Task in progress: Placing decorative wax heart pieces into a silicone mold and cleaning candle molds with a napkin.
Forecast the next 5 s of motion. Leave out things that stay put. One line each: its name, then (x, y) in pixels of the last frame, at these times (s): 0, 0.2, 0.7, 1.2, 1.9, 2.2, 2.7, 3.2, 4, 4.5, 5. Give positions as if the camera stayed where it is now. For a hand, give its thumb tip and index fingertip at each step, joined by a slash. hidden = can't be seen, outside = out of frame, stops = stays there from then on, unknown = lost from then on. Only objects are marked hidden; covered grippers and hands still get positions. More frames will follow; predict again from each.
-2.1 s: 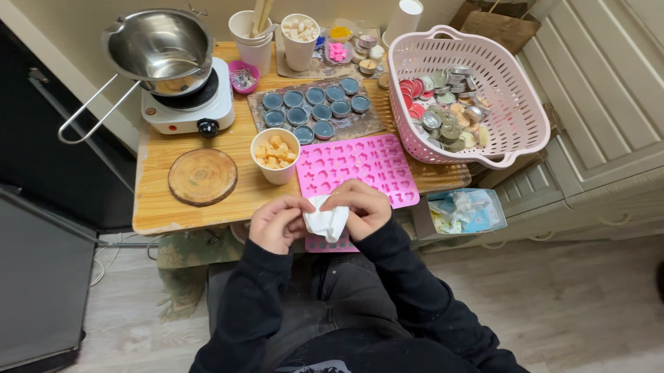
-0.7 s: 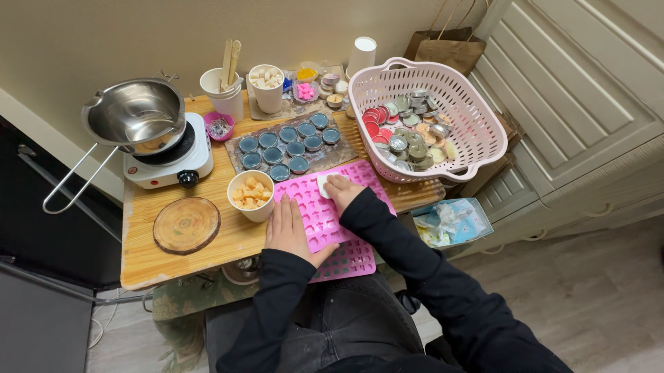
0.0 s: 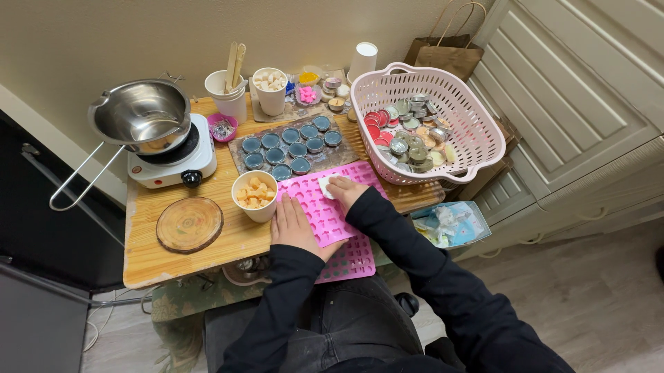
white napkin: (327, 186) (333, 194) (339, 166) (331, 197) (331, 192) (342, 181) (337, 206) (315, 190) (317, 208) (317, 179) (340, 178)
left hand: (345, 241)/(291, 198) (341, 238)/(289, 197) (343, 240)/(292, 193) (345, 235)/(292, 192) (351, 234)/(292, 193) (353, 234)/(292, 193) (348, 232)/(288, 193) (339, 239)/(293, 194) (335, 229)/(291, 192) (346, 235)/(291, 194) (347, 233)/(291, 193)
right hand: (339, 200)/(329, 186) (344, 205)/(334, 196) (350, 173)/(340, 161) (344, 205)/(333, 195) (340, 200)/(332, 192) (353, 189)/(341, 180) (349, 211)/(335, 203) (330, 202)/(315, 191) (331, 216)/(318, 208) (333, 184)/(320, 172) (349, 189)/(335, 184)

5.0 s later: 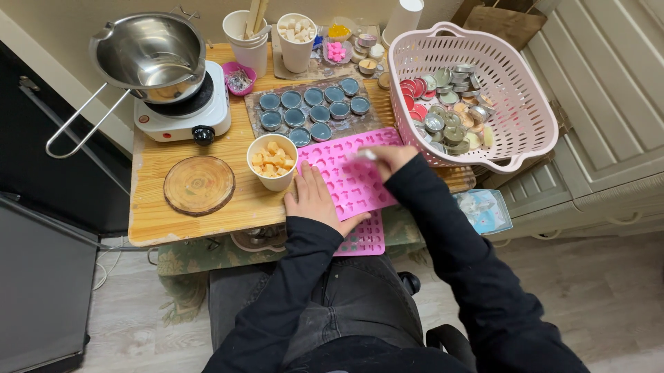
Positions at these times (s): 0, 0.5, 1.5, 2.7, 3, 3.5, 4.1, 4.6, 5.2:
white napkin: (365, 155) (351, 168) (368, 164) (395, 179) (337, 171) (363, 188) (354, 158) (347, 180) (357, 193)
right hand: (374, 169)/(358, 161) (364, 178)/(352, 166) (379, 177)/(367, 160) (405, 199)/(391, 176) (355, 190)/(342, 165) (378, 202)/(358, 181) (369, 178)/(353, 156) (359, 200)/(342, 178) (371, 206)/(355, 190)

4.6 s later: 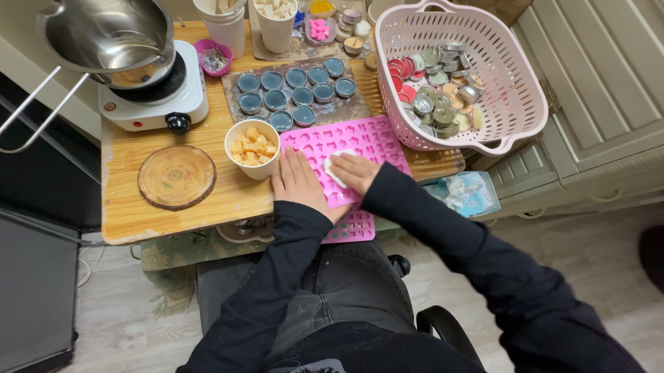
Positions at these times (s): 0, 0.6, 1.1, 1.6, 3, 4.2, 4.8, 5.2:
white napkin: (336, 167) (347, 179) (319, 176) (361, 163) (352, 153) (364, 165) (341, 165) (319, 149)
right hand: (349, 187)/(331, 165) (362, 193)/(345, 177) (341, 185)/(324, 166) (376, 176)/(360, 158) (368, 170)/(357, 155) (374, 177)/(362, 164) (352, 178)/(335, 162) (336, 162)/(320, 143)

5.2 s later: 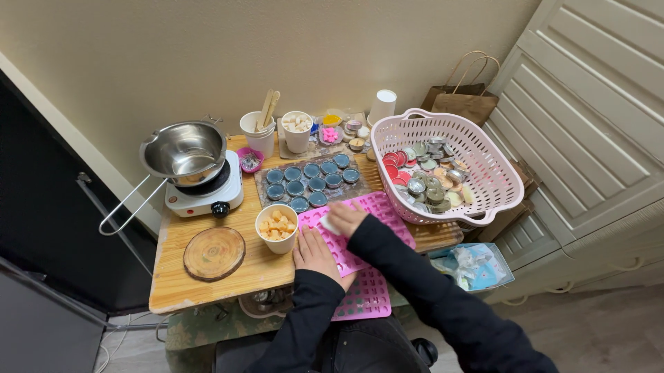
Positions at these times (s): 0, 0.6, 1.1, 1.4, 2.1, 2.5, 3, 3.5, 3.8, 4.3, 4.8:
white napkin: (330, 224) (343, 222) (363, 227) (322, 231) (356, 232) (372, 232) (355, 238) (215, 250) (210, 245) (200, 233) (200, 233)
left hand: (355, 273)/(310, 230) (357, 272)/(309, 233) (358, 270)/(310, 232) (354, 274)/(310, 232) (355, 273)/(310, 230) (361, 266)/(310, 229) (354, 265)/(318, 228) (216, 258)/(205, 254) (220, 253)/(179, 237) (289, 244)/(234, 211) (295, 243)/(244, 219)
right hand: (345, 234)/(331, 219) (357, 232)/(345, 219) (373, 240)/(367, 227) (341, 239)/(329, 226) (335, 237)/(325, 221) (385, 235)/(372, 216) (369, 238)/(361, 233) (385, 274)/(374, 270) (375, 276)/(365, 274) (358, 281)/(348, 278) (357, 283)/(347, 281)

